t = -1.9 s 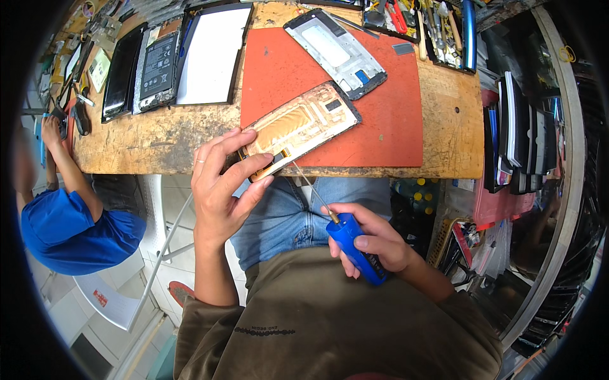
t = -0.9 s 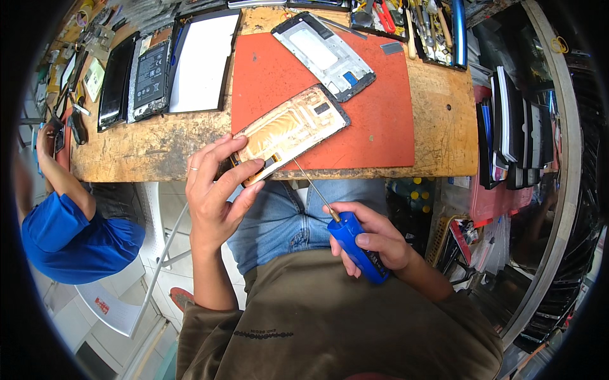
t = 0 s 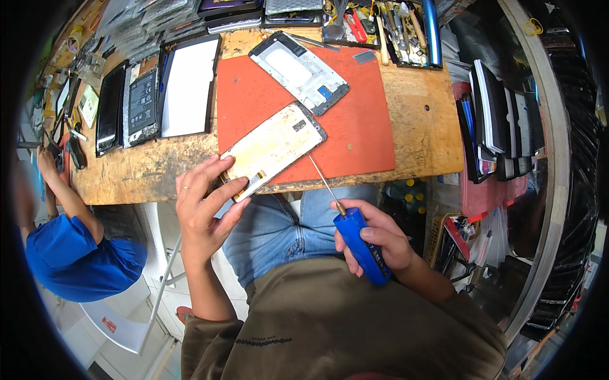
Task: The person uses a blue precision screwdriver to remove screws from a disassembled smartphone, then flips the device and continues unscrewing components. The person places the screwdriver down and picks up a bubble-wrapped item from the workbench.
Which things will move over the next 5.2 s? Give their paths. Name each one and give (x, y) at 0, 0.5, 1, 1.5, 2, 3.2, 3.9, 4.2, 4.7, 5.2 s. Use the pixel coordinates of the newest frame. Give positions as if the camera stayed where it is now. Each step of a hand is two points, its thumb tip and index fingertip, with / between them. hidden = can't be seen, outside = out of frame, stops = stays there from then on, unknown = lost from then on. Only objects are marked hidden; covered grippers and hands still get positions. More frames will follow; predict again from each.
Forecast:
blue precision screwdriver: (362, 244) (359, 246) (349, 247) (353, 245) (356, 243) (357, 242) (360, 240) (359, 241) (362, 239) (383, 229)
right hand: (364, 230)/(334, 205) (357, 235)/(328, 207) (347, 235)/(318, 208) (353, 233)/(323, 206) (357, 231)/(329, 202) (360, 226)/(330, 199) (364, 224)/(335, 195) (364, 225)/(334, 197) (369, 221)/(338, 193) (396, 211)/(365, 178)

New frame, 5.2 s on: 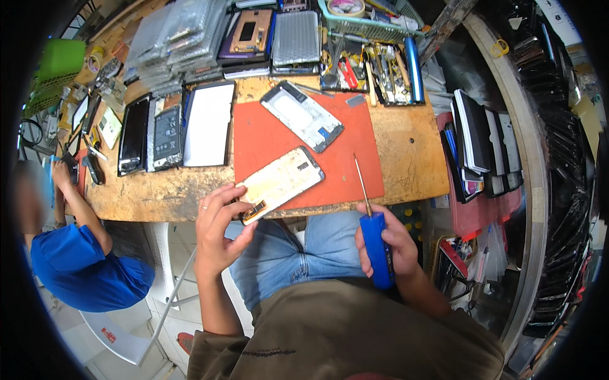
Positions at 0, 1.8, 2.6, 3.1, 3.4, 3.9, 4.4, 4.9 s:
blue precision screwdriver: (377, 249) (332, 314) (339, 299) (333, 282) (326, 280) (327, 278) (334, 275) (340, 271)
left hand: (252, 224)/(247, 207) (251, 281)/(261, 281) (245, 249)/(247, 251) (263, 230)/(243, 208) (264, 224)/(237, 178) (263, 222)/(230, 176) stops
right hand: (387, 231)/(360, 206) (326, 318)/(295, 291) (334, 297)/(303, 276) (328, 273)/(306, 253) (322, 271)/(300, 251) (325, 267)/(303, 249) (332, 262)/(310, 243) (339, 258)/(316, 238)

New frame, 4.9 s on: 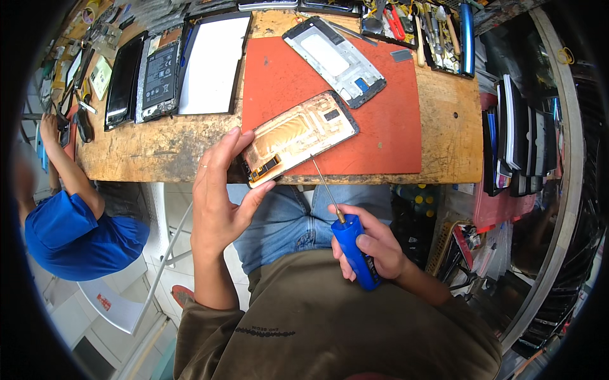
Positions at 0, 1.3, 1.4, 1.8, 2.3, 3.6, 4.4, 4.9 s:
blue precision screwdriver: (356, 251) (352, 254) (352, 254) (352, 252) (352, 250) (354, 248) (348, 252) (383, 242)

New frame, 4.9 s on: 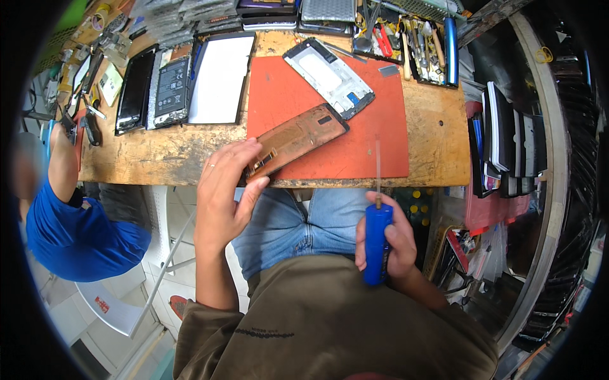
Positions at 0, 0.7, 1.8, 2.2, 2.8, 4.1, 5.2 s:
copper-backed phone display panel: (294, 142) (268, 106) (264, 111) (263, 111) (289, 131) (281, 157) (281, 157)
blue precision screwdriver: (376, 242) (428, 169) (431, 173) (427, 172) (419, 169) (309, 284) (287, 289)
left hand: (261, 176)/(254, 147) (241, 114)/(225, 93) (241, 119)/(207, 91) (207, 115)/(201, 92) (244, 157)/(256, 151) (214, 237)/(232, 242) (181, 249)/(205, 254)
right hand: (393, 227)/(369, 193) (444, 148)/(441, 119) (450, 155)/(446, 125) (445, 152)/(443, 124) (432, 151)/(432, 122) (295, 297)/(273, 256) (276, 307)/(253, 262)

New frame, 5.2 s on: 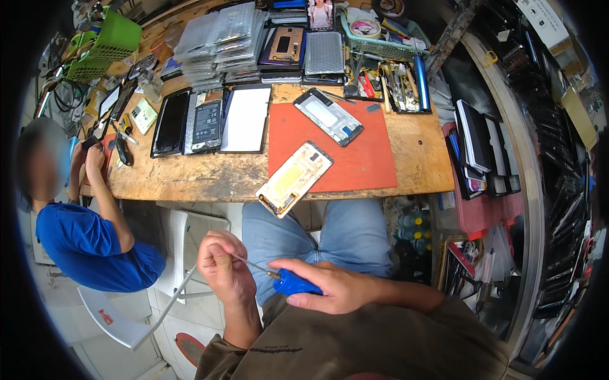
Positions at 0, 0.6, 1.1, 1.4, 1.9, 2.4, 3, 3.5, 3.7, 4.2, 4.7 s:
copper-backed phone display panel: (294, 179) (294, 179) (294, 179) (294, 179) (294, 179) (295, 173) (320, 161) (315, 163) stops
blue precision screwdriver: (301, 286) (376, 160) (351, 119) (388, 111) (415, 187) (421, 194) (396, 240) (387, 256) stops
silver and black phone midframe: (327, 117) (327, 117) (327, 113) (361, 100) stops
left hand: (210, 243)/(229, 253) (143, 245)/(161, 260) (182, 178)/(185, 177) (180, 169)/(180, 170) (296, 248)/(294, 226) (275, 207)/(277, 153) (291, 180)/(319, 146) (324, 211)/(325, 188) stops
right hand: (291, 303)/(271, 264) (358, 167)/(379, 123) (343, 137)/(357, 100) (379, 122)/(391, 88) (399, 184)/(405, 161) (410, 179)/(413, 163) (399, 230)/(376, 206) (383, 249)/(356, 235) (385, 247)/(358, 235) stops

